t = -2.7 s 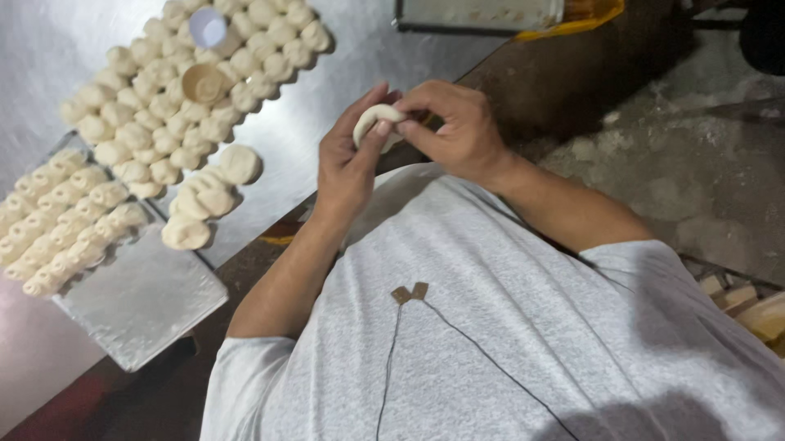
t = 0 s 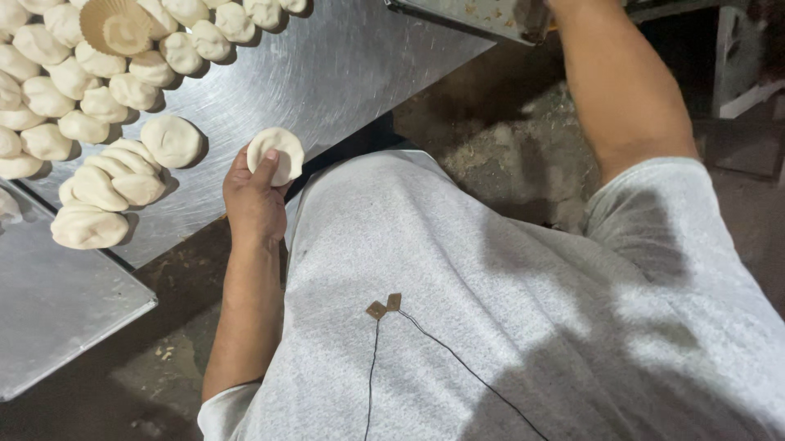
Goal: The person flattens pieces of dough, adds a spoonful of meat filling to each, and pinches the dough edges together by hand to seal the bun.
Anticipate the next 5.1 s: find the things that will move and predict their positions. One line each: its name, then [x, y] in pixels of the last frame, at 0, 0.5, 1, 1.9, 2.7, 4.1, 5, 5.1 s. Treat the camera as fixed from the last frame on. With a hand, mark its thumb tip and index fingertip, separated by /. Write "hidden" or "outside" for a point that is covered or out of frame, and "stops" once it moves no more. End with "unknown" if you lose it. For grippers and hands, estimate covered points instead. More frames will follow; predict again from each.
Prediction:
round white dough piece: [275, 156] [278, 155] [341, 40] [377, 73] [435, 86] [479, 142] [327, 253] [314, 251]
metal spoon: hidden hidden hidden [505, 104] [597, 142] [406, 290] stops
left hand: [272, 152]/[272, 137] [272, 147]/[274, 135] [322, 28]/[337, 16] [368, 63]/[377, 48] [397, 78]/[434, 57] [480, 152]/[475, 99] [335, 254]/[307, 225] [321, 249]/[272, 222]

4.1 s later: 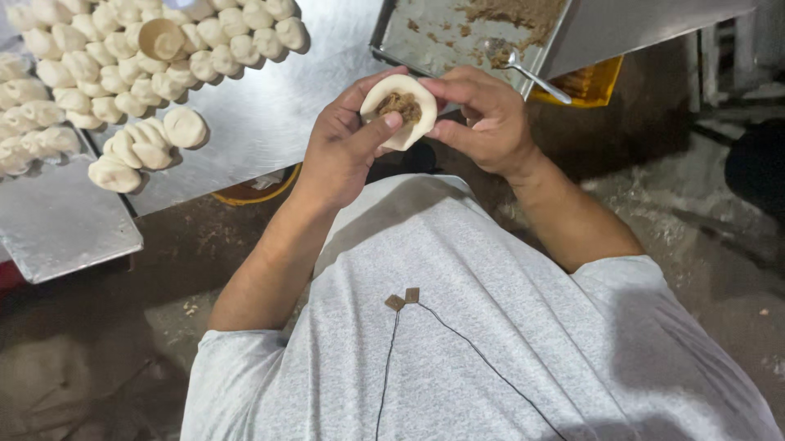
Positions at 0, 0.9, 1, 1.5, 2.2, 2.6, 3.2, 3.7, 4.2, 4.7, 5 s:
round white dough piece: [399, 111] [249, 182] [238, 179] [208, 149] [201, 118] [181, 119] [194, 119] [217, 116] [197, 123] [195, 153] [199, 157]
left hand: [396, 118]/[401, 75] [255, 185]/[233, 149] [245, 179]/[202, 138] [214, 149]/[137, 116] [206, 123]/[124, 91] [190, 122]/[108, 92] [197, 120]/[124, 94] [218, 117]/[163, 88] [174, 125]/[150, 108] [154, 147]/[179, 149] [161, 142]/[182, 143]
right hand: [432, 132]/[424, 87] [277, 174]/[258, 161] [269, 169]/[254, 163] [240, 132]/[209, 133] [226, 106]/[196, 96] [211, 103]/[176, 101] [213, 110]/[191, 97] [235, 108]/[204, 95] [220, 111]/[204, 105] [209, 151]/[190, 141] [215, 146]/[192, 132]

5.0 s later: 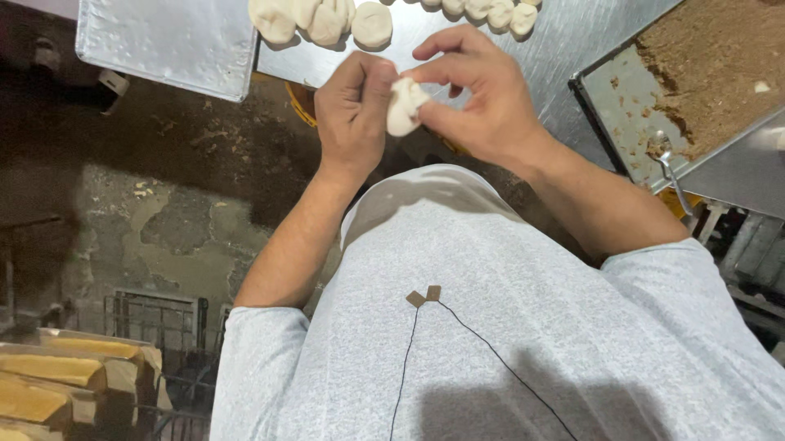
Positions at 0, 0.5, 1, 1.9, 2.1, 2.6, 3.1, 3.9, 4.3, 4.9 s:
round white dough piece: [405, 107] [408, 101] [380, 113] [370, 126] [373, 131] [374, 123] [389, 131] [360, 130] [351, 124] [433, 117]
left hand: [391, 73]/[392, 81] [389, 78]/[382, 80] [384, 125]/[363, 86] [390, 151]/[362, 102] [396, 141]/[371, 102] [404, 134]/[373, 102] [407, 184]/[369, 101] [391, 191]/[339, 99] [358, 183]/[328, 97] [462, 148]/[423, 96]
right hand: [428, 109]/[421, 82] [419, 99]/[412, 81] [402, 110]/[398, 98] [395, 130]/[389, 112] [409, 133]/[408, 117] [418, 126]/[416, 109] [419, 130]/[416, 112] [384, 132]/[378, 110] [378, 115]/[372, 101] [454, 121]/[460, 103]

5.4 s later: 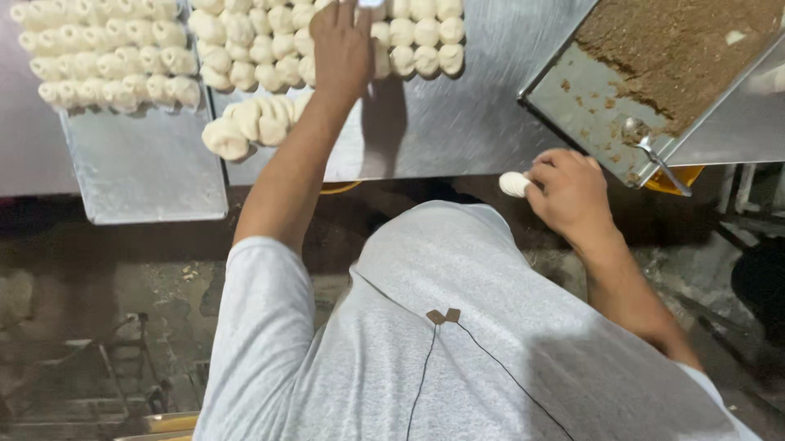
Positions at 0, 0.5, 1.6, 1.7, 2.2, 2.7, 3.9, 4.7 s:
round white dough piece: [515, 185] [545, 175] [356, 110] [357, 114] [353, 179] [276, 214] [169, 131] [200, 140]
white paper liner: [372, 4] [364, 0] [354, 114] [354, 119] [350, 192] [279, 221] [171, 136] [201, 146]
left hand: [370, 36]/[369, 17] [362, 9]/[356, 7] [289, 231]/[280, 222] [289, 211]/[290, 196] [341, 150]/[370, 146] [262, 175]/[296, 174] [203, 136]/[176, 123] [232, 146]/[204, 133]
right hand: [527, 185]/[530, 179] [553, 183]/[554, 177] [376, 91]/[370, 83] [383, 99]/[378, 89] [376, 165]/[353, 162] [290, 203]/[271, 203] [384, 213]/[393, 191] [451, 245]/[463, 231]

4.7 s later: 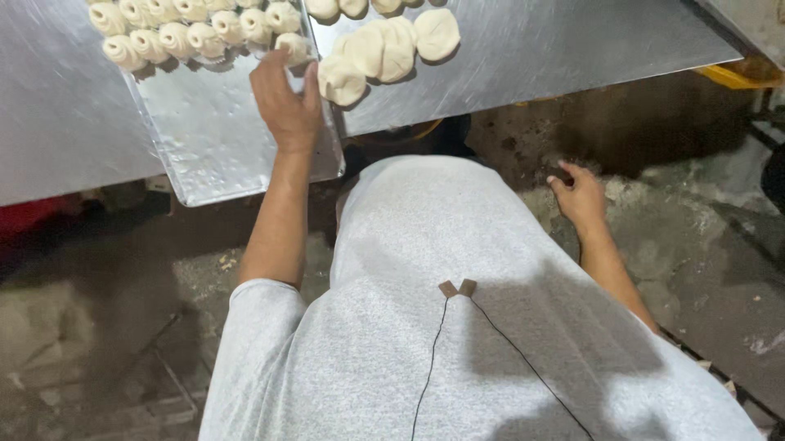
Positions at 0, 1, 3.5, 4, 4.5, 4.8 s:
round white dough piece: [292, 49] [282, 75] stops
round white dough piece: [437, 33] [387, 51] [491, 87] [481, 94] [540, 61] [646, 20]
metal spoon: hidden hidden hidden hidden [756, 5] outside
white paper liner: [293, 58] [286, 83] stops
left hand: [318, 65]/[291, 46] [389, 64]/[394, 50] [504, 84]/[499, 73] [493, 87]/[488, 80] [566, 50]/[560, 46] [678, 2]/[673, 5]
right hand: [548, 179]/[560, 163] [563, 190]/[573, 176] unknown

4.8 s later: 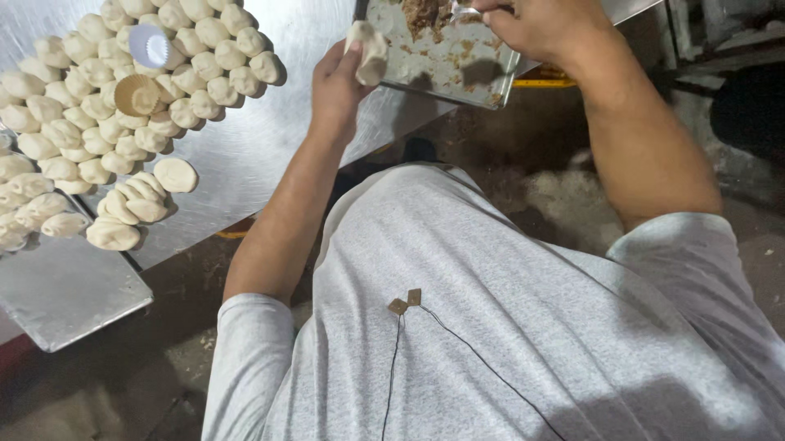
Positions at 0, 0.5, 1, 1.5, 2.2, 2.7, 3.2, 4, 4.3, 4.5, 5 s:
round white dough piece: [367, 53] [428, 49] [422, 61] [427, 85] [332, 178] [283, 207] [283, 177] [253, 205] [205, 238] [189, 240] [161, 260]
metal spoon: [464, 11] [482, 35] [513, 30] [538, 48] stops
left hand: [353, 45]/[365, 41] [442, 42]/[433, 31] [434, 56]/[425, 38] [426, 94]/[421, 57] [342, 186]/[327, 142] [287, 217]/[258, 178] [290, 182]/[235, 152] [257, 211]/[165, 207] [214, 237]/[120, 250] [203, 237]/[118, 243] [160, 254]/[81, 255]
right hand: [489, 16]/[481, 6] [512, 43]/[504, 38] [550, 46]/[541, 39] [489, 83]/[480, 42] [371, 182]/[360, 172] [323, 198]/[302, 180] [331, 164]/[308, 159] [282, 182]/[259, 181] [243, 212]/[216, 218] [216, 224]/[186, 232] [190, 240]/[169, 242]

